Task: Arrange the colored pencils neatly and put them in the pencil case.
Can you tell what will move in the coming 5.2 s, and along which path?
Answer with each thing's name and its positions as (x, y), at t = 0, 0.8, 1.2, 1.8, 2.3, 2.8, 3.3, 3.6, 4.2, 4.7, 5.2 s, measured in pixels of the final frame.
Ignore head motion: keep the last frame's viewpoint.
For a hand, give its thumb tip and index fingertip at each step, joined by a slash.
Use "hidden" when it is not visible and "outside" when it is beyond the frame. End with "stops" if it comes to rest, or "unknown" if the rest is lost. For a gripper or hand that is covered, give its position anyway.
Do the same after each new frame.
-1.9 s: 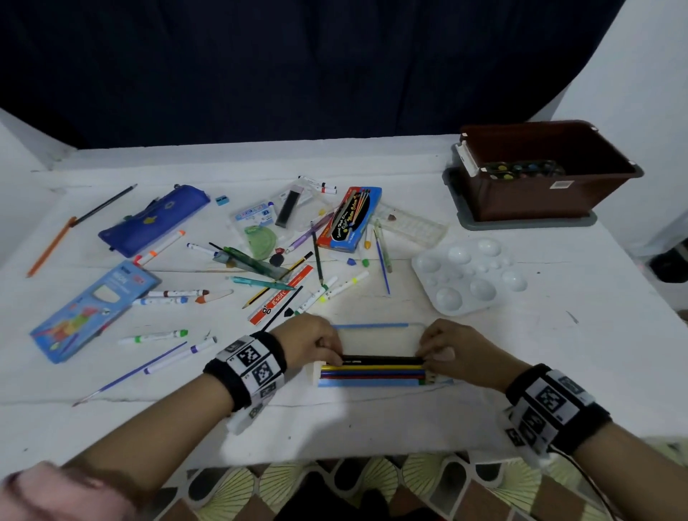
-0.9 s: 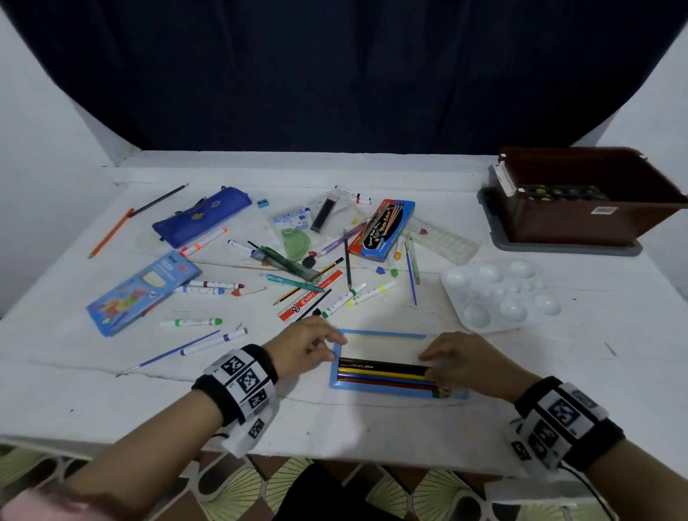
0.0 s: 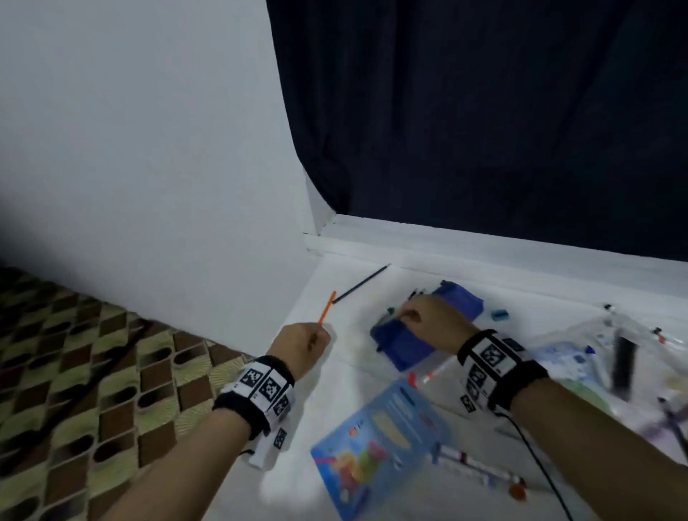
purple zip pencil pouch: (427, 325) (433, 314) (430, 325) (495, 362) stops
orange colored pencil: (326, 312) (336, 289) (423, 307) (552, 383) outside outside outside outside outside stops
dark colored pencil: (361, 284) (374, 304) (465, 340) outside outside outside outside outside outside outside outside
left hand: (326, 335)/(325, 344) (333, 308)/(333, 299) (420, 320)/(404, 320) (539, 403)/(536, 410) outside outside outside outside outside (520, 452)/(509, 461) (380, 336)/(368, 326)
right hand: (406, 314)/(395, 319) (369, 300)/(362, 300) (466, 337)/(457, 326) outside outside outside outside outside outside (669, 495)/(649, 487) (448, 354)/(432, 349)

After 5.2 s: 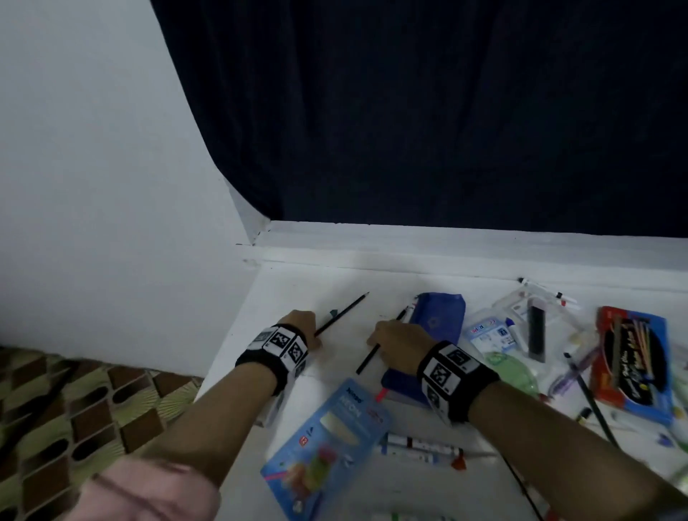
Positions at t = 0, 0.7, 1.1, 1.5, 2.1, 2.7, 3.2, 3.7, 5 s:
brown colored pencil: (340, 315) (357, 315) (385, 311) (623, 439) outside outside outside outside hidden
black colored pencil: (381, 343) (390, 363) (402, 366) outside outside outside outside outside hidden
left hand: (321, 339)/(309, 330) (339, 348)/(338, 341) (364, 358)/(365, 350) (609, 494)/(613, 480) outside outside outside outside (475, 414)/(466, 402)
right hand: (387, 345)/(373, 343) (402, 360)/(391, 359) (454, 396)/(424, 372) outside outside outside outside outside (604, 427)/(625, 444)

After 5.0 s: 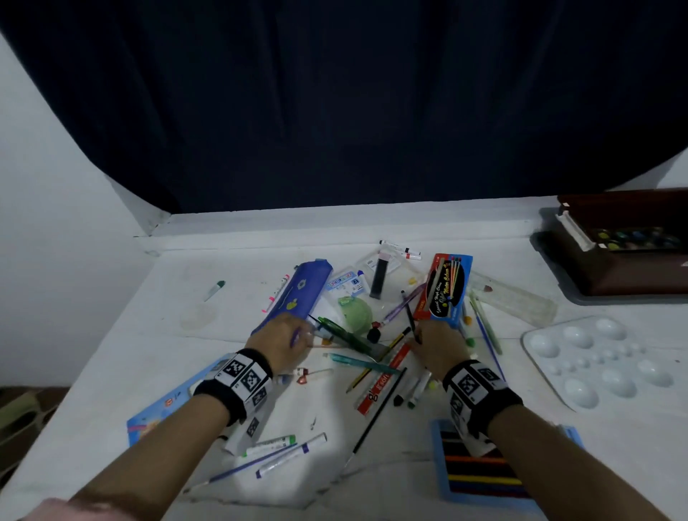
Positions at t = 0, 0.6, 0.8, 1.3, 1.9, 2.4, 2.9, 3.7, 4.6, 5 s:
blue tray of colored pencils: (495, 465) (495, 465) (495, 465) (495, 465) (495, 465) (495, 465) (495, 465) (518, 469) (524, 475) (533, 482)
purple zip pencil pouch: (298, 297) (277, 279) (248, 281) (239, 309) stops
orange colored pencil: (482, 460) (482, 460) (482, 460) (482, 460) (482, 460) (482, 460) (482, 460) (482, 460) (495, 445) (484, 447)
dark green colored pencil: (411, 319) (427, 320) (452, 317) (444, 323) (438, 359) (455, 371) (500, 434) (504, 437) (490, 430) (490, 430)
gray ruler: hidden hidden hidden (355, 341) (312, 377) (286, 357) stops
left hand: (308, 337)/(308, 332) (238, 296)/(253, 289) (208, 300)/(225, 291) (314, 345)/(329, 330) (278, 367)/(298, 353) (342, 372)/(357, 360) (472, 451)/(464, 422) (503, 497)/(480, 438) (482, 467)/(476, 456) (455, 444)/(444, 421)
right hand: (407, 335)/(419, 344) (434, 340)/(439, 329) (448, 331)/(454, 331) (461, 338)/(460, 341) (463, 373)/(452, 372) (486, 384)/(468, 377) (570, 449)/(548, 442) (534, 471)/(516, 438) (533, 468)/(525, 459) (516, 447)/(514, 445)

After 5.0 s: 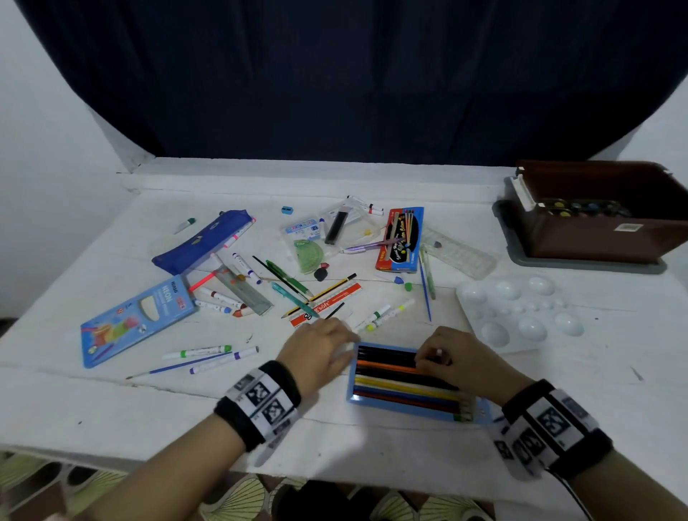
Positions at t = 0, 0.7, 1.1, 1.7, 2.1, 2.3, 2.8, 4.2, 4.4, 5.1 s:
light blue neon pencil box sleeve: (138, 320) (90, 329) (109, 315) stops
purple zip pencil pouch: (203, 242) (203, 242) (203, 242) (216, 228) (173, 196) (201, 228) (201, 245) stops
neon pink colored pencil: (201, 283) (201, 283) (193, 287) (197, 224) (150, 184) (182, 218) (306, 261) (344, 205) (342, 203) (323, 206)
red and blue pencil box: (400, 240) (400, 240) (400, 240) (400, 240) (400, 240) (400, 240) (400, 240) (482, 232) (495, 249) (512, 267)
clear ribbed plastic tray: (459, 251) (459, 251) (459, 251) (459, 251) (459, 251) (459, 251) (459, 251) (459, 251) (459, 251) (438, 241)
gray ruler: (243, 290) (238, 284) (266, 278) (280, 292) stops
black pencil lead case: (337, 226) (337, 226) (337, 226) (337, 226) (337, 226) (337, 226) (337, 226) (340, 223) (337, 223) (357, 261)
green pen: (288, 278) (288, 278) (288, 278) (288, 265) (309, 280) stops
green protractor: (308, 255) (308, 255) (308, 255) (308, 255) (314, 252) (314, 251) (316, 273) stops
left hand: (358, 353)/(360, 341) (147, 322)/(155, 312) (174, 301)/(183, 292) (186, 252)/(179, 244) (140, 207)/(134, 211) (169, 239)/(158, 238) (275, 269)/(276, 269) (344, 229)/(327, 219) (337, 232)/(327, 218) (335, 247)/(311, 221)
right hand: (417, 365)/(416, 365) (245, 314)/(235, 308) (269, 292)/(277, 299) (290, 267)/(295, 265) (312, 270)/(318, 272) (313, 270)/(320, 270) (345, 275)/(360, 275) (497, 260)/(501, 266) (507, 276)/(511, 288) (436, 257)/(445, 238)

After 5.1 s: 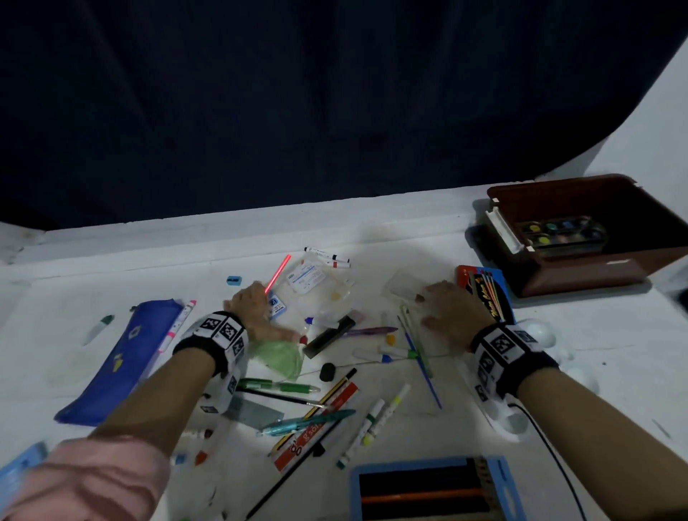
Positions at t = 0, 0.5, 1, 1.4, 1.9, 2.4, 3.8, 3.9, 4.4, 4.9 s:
neon pink colored pencil: (276, 275) (248, 268) (178, 298) (195, 318) (394, 444) (441, 513) (461, 463) (472, 474) (443, 517) outside
clear hinged plastic case: (296, 294) (275, 293) (213, 324) (220, 335) (214, 340) stops
clear ribbed plastic tray: (417, 292) (455, 260) (445, 314) (432, 336) (436, 328) stops
left hand: (302, 333)/(265, 293) (281, 326)/(242, 297) (221, 356)/(170, 325) (190, 343)/(185, 341) (362, 451)/(363, 430) (407, 516)/(409, 495) outside/(384, 511) outside/(419, 519) outside outside/(387, 514)
right hand: (421, 319)/(426, 290) (458, 276)/(455, 277) (459, 326)/(467, 306) (428, 381)/(420, 368) (438, 444)/(425, 415) (494, 513)/(462, 484) (477, 520)/(467, 485) outside/(460, 490) (490, 516)/(483, 506) outside/(465, 513)

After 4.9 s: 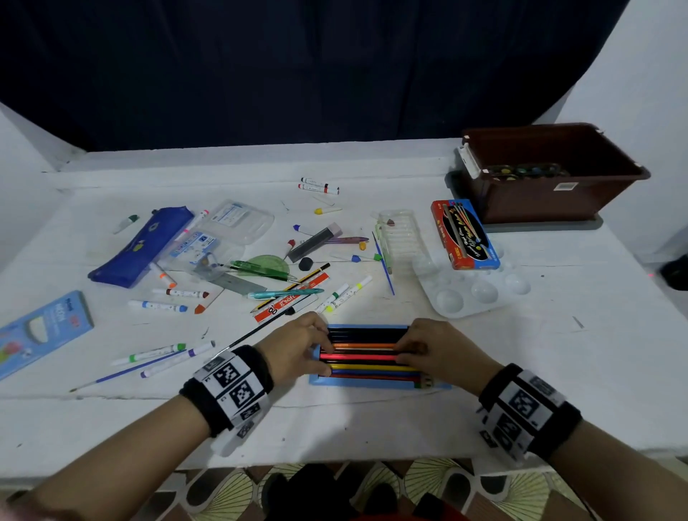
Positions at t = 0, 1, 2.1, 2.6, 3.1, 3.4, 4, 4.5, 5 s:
blue tray of colored pencils: (372, 357) (369, 358) (315, 365) (223, 379) (215, 379) (211, 376) (230, 365) (212, 387) (217, 385)
light blue neon pencil box sleeve: (39, 332) (39, 332) (39, 332) (39, 332) (45, 341) (60, 383) (117, 392) (131, 388) (131, 389)
orange colored pencil: (365, 346) (365, 346) (313, 357) (222, 370) (213, 370) (211, 368) (232, 358) (212, 377) (216, 377)
neon pink colored pencil: (363, 357) (367, 360) (310, 367) (211, 382) (199, 383) (195, 382) (214, 371) (197, 391) (201, 391)
left hand: (333, 370)/(335, 349) (336, 400)/(330, 322) (265, 401)/(266, 339) (129, 406)/(142, 352) (25, 368)/(37, 317) outside/(57, 356) (78, 435)/(117, 367) (93, 428)/(131, 362) (52, 431)/(108, 353)
right hand: (396, 359)/(396, 353) (402, 396)/(393, 322) (344, 391)/(338, 329) (238, 408)/(237, 337) (201, 417)/(212, 343) (192, 417)/(208, 344) (210, 405)/(230, 339) (196, 427)/(208, 360) (216, 380)/(240, 337)

